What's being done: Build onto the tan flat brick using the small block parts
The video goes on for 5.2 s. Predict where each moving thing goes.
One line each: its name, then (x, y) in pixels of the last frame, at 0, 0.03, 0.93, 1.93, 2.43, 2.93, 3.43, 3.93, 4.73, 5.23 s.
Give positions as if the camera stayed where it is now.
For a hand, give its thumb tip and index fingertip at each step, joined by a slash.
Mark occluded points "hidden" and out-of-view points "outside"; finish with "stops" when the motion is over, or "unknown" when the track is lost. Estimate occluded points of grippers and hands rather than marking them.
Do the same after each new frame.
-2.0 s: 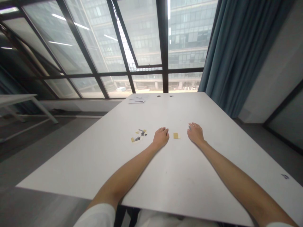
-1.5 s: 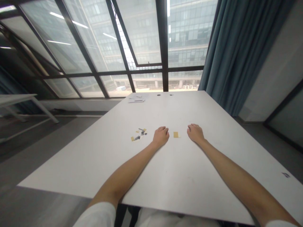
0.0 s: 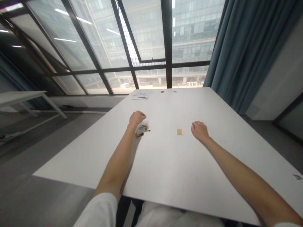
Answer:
small gray block piece: (144, 125) (144, 125) (144, 126) (173, 124) (178, 128) (179, 129) stops
left hand: (145, 117)/(145, 117) (144, 118)/(144, 118) (144, 128)/(144, 127) (174, 123)/(173, 125) (180, 128)/(178, 130) (178, 132)/(178, 126) (178, 133)/(178, 128) stops
right hand: (193, 126)/(192, 125) (193, 126)/(192, 125) (193, 126)/(192, 124) (181, 128)/(180, 122) (178, 131)/(178, 127) (180, 131)/(179, 127) stops

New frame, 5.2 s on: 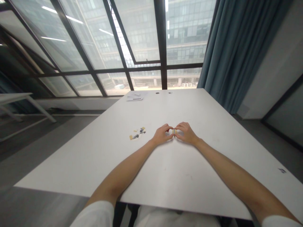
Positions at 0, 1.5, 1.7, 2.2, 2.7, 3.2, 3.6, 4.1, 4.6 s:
small gray block piece: (174, 131) (174, 131) (174, 131) (174, 131) (175, 131) (181, 129) (181, 133) stops
left hand: (173, 135)/(174, 130) (174, 134)/(174, 129) (174, 134)/(174, 130) (174, 134)/(174, 130) (174, 134)/(174, 129) (169, 129)/(172, 128) stops
right hand: (175, 134)/(174, 130) (175, 134)/(174, 130) (176, 134)/(174, 130) (175, 134)/(174, 130) (175, 134)/(175, 130) (182, 131)/(181, 129) (183, 135)/(181, 133) stops

